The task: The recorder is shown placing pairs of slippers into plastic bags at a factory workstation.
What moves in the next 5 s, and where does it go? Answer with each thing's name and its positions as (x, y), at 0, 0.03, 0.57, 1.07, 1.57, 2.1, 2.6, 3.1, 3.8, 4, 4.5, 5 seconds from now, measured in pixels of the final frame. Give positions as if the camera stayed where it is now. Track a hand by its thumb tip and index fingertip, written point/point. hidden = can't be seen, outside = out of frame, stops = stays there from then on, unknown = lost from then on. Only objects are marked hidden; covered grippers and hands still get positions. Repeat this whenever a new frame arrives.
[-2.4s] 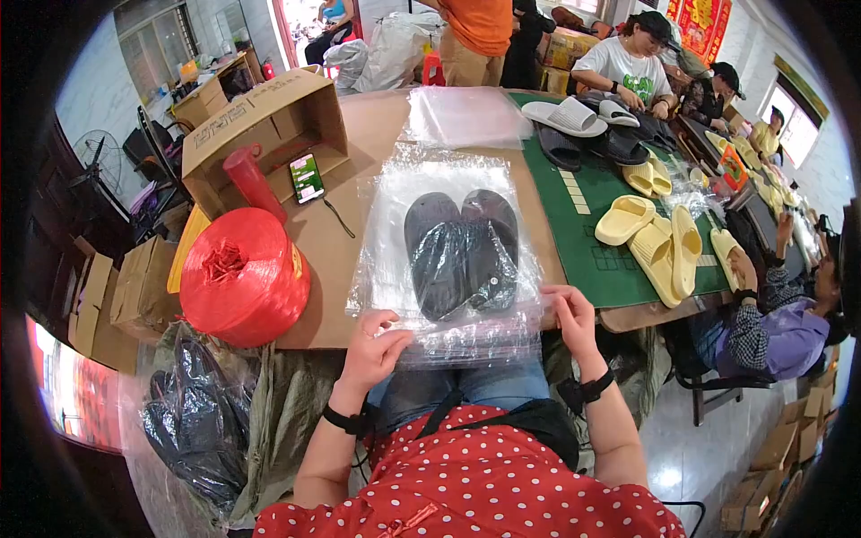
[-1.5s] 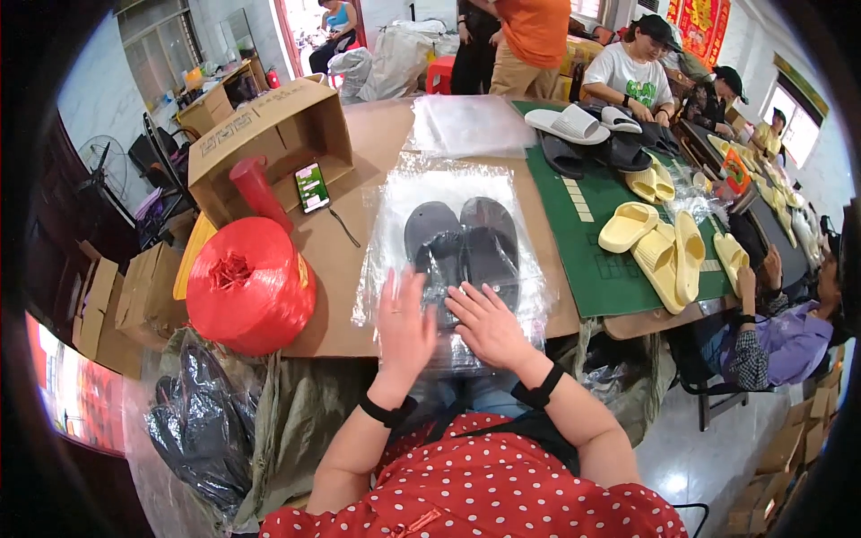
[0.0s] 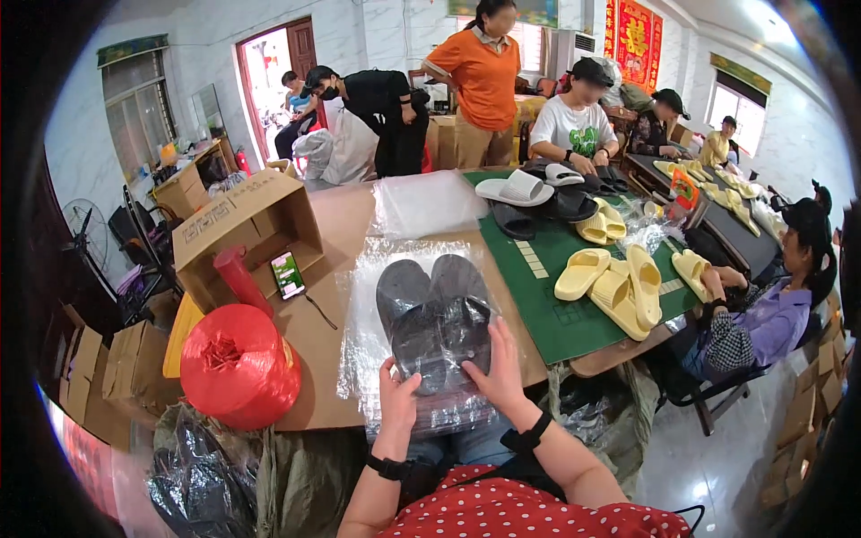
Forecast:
black slippers in clear plastic bag: (436, 320) (436, 317) (432, 312) (443, 317) (632, 398) (582, 413) (564, 407) (601, 413) (601, 413) hidden hidden hidden
green woven sack: (601, 417) (601, 417) (601, 417) (601, 417) (601, 417) (601, 417) (601, 417) (618, 420) (647, 382) (627, 395) (617, 381) (607, 390)
left hand: (418, 375)/(396, 356) (419, 376)/(397, 356) (416, 377)/(412, 356) (464, 387)/(451, 364) (435, 388)/(420, 368) (429, 398)/(416, 371) (424, 400)/(408, 372) (544, 444)/(559, 434) (526, 451)/(540, 436) (529, 463)/(553, 453) (528, 461)/(552, 451) (519, 459)/(547, 444)
right hand: (467, 362)/(491, 324) (469, 362)/(496, 323) (487, 351)/(497, 331) (477, 376)/(517, 329) (692, 423)/(679, 388) (597, 399)/(595, 399) (541, 417)/(566, 404) (597, 438)/(600, 432) (671, 385)/(675, 388) (613, 412)/(614, 410) (526, 431)/(527, 429) (541, 437)/(543, 438)

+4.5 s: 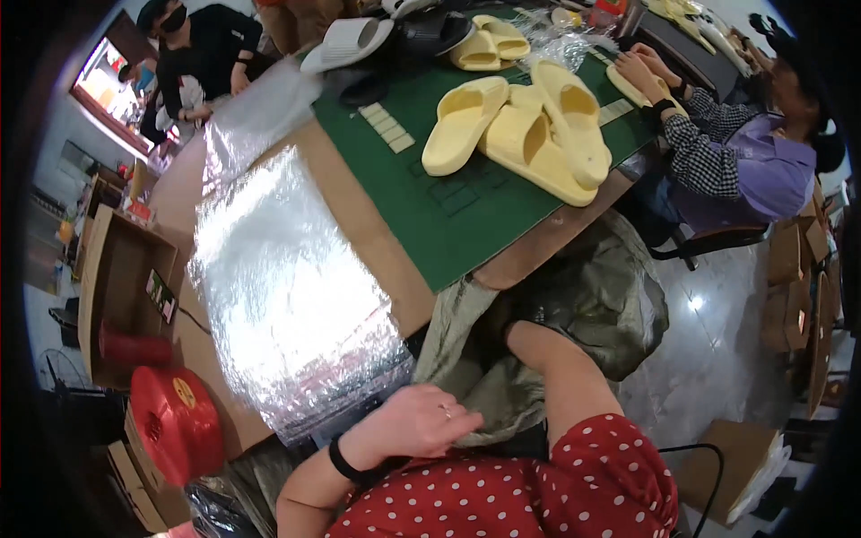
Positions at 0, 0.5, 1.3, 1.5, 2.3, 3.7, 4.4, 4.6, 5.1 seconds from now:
black slippers in clear plastic bag: hidden hidden (575, 324) (563, 338) hidden hidden hidden hidden hidden
green woven sack: (538, 343) (525, 354) (515, 340) (515, 339) (514, 335) (543, 337) (352, 526) stops
pair of yellow slippers: (478, 124) (478, 124) (478, 124) (478, 124) (478, 124) (478, 124) (478, 124) (462, 121) (384, 136)
left hand: (450, 434)/(476, 419) (442, 426)/(470, 406) (418, 429)/(438, 405) (423, 425)/(448, 402) (426, 431)/(446, 411) (452, 405)/(465, 397) (308, 366)/(279, 339) (326, 372)/(298, 344) (331, 369)/(299, 338)
right hand: (473, 332)/(475, 326) (496, 327)/(500, 326) (538, 358)/(544, 362) (566, 306)/(576, 305) (561, 268)/(561, 273) (578, 340)/(580, 335) (463, 137)/(486, 135) (446, 95)/(482, 78) (385, 106)/(384, 92)

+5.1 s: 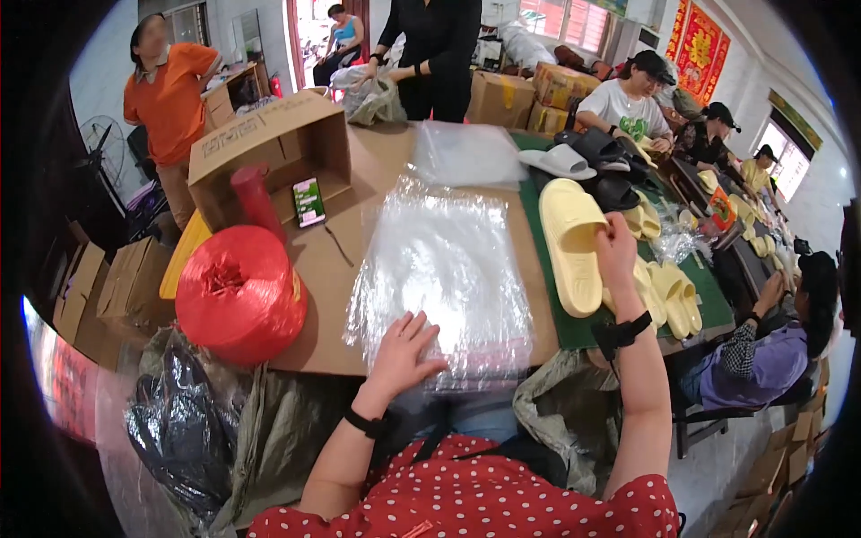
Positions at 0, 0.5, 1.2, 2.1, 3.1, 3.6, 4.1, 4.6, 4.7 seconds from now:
pair of yellow slippers: (581, 245) (493, 304) (498, 289) (601, 338) (483, 331) (456, 281) (452, 289) (451, 294) (457, 296)
clear plastic bag: (441, 282) (441, 282) (441, 282) (441, 287) (451, 298) stops
left hand: (444, 364)/(435, 328) (445, 366)/(434, 328) (447, 372)/(437, 329) (458, 362)/(462, 337) (489, 363)/(506, 342) (440, 361)/(454, 332) (375, 369)/(375, 338) (370, 378)/(380, 366) (370, 389)/(384, 366)
right hand: (601, 231)/(603, 223) (507, 307)/(496, 295) (514, 280)/(521, 276) (605, 339)/(599, 330) (493, 335)/(498, 335) (451, 290)/(467, 268) (545, 366)/(535, 349) (534, 376)/(533, 372) (536, 371)/(536, 367)

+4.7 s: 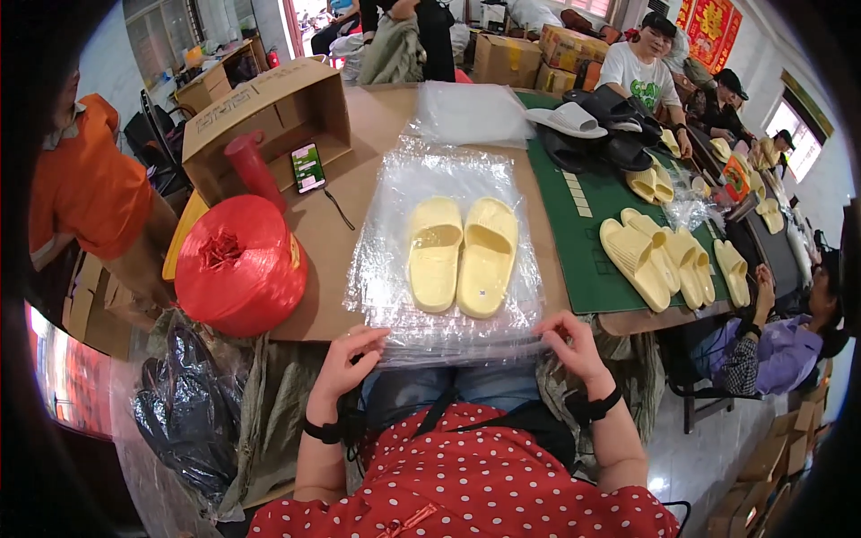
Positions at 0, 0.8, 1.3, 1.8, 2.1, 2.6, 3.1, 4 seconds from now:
pair of yellow slippers: (461, 256) (462, 264) (461, 261) (462, 257) (463, 260) (459, 253) (497, 234) (671, 317)
clear plastic bag: (452, 253) (454, 247) (449, 245) (450, 246) (451, 247) (452, 246) (498, 231) (671, 315)
left hand: (372, 356)/(386, 332) (384, 299)/(389, 314) (391, 293)/(386, 306) (446, 311)/(438, 279) (440, 301)/(400, 273) (436, 301)/(415, 273) (442, 332)/(426, 277) (448, 315)/(429, 288)
right hand: (545, 336)/(545, 331) (548, 294)/(547, 298) (482, 313)/(483, 274) (467, 317)/(478, 278) (488, 300)/(528, 269) (493, 310)/(516, 276) (524, 312)/(558, 270) (696, 372)/(711, 331)

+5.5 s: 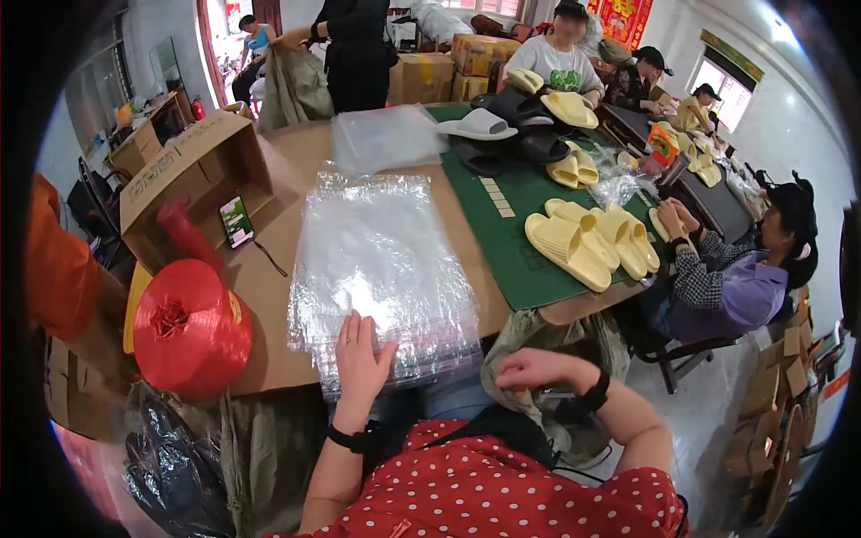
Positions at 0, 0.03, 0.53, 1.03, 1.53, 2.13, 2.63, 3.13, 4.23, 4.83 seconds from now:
pair of yellow slippers: (573, 245) (573, 245) (570, 242) (526, 265) (542, 275) (515, 325) (462, 361) (412, 293) (384, 268) (384, 271)
left hand: (392, 345)/(368, 319) (392, 345)/(368, 320) (398, 350)/(379, 327) (383, 367)/(378, 330) (381, 345)/(381, 328) (384, 337)/(381, 328) (399, 331)/(397, 325) (428, 350)/(426, 346) (344, 365)/(329, 338) (328, 379)/(334, 358)
right hand: (500, 385)/(502, 386) (508, 368)/(510, 368) (574, 238)/(579, 231) (527, 256)/(542, 260) (554, 271)/(555, 276) (532, 322)/(525, 310) (481, 362)/(485, 353) (418, 292)/(428, 293) (479, 315)/(483, 294) (495, 334)/(478, 322)

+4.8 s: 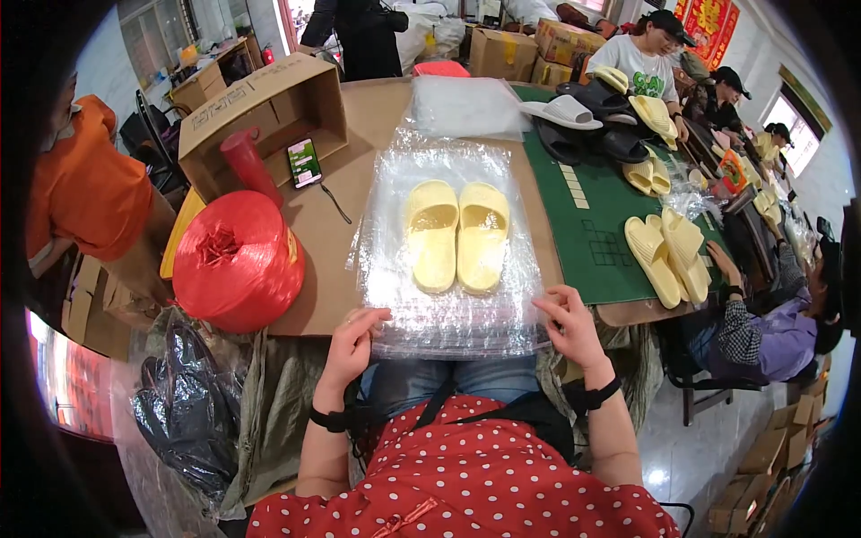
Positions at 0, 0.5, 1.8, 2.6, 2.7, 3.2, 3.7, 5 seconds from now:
pair of yellow slippers: (456, 235) (457, 241) (461, 240) (459, 236) (462, 233) (496, 217) (514, 234) hidden
clear plastic bag: (451, 245) (451, 241) (453, 233) (449, 225) (452, 223) (493, 212) (514, 231) hidden
left hand: (375, 333)/(386, 313) (386, 317)/(389, 323) (446, 309)/(443, 276) (436, 277)/(410, 254) (442, 272)/(417, 253) (447, 293)/(441, 259) (498, 323)/(488, 291) (454, 332)/(438, 294)
right hand: (551, 321)/(538, 306) (550, 301)/(546, 301) (462, 301)/(474, 266) (489, 293)/(509, 260) (492, 294)/(513, 259) (519, 291)/(531, 256) (521, 309)/(536, 274) (615, 345)/(610, 350)

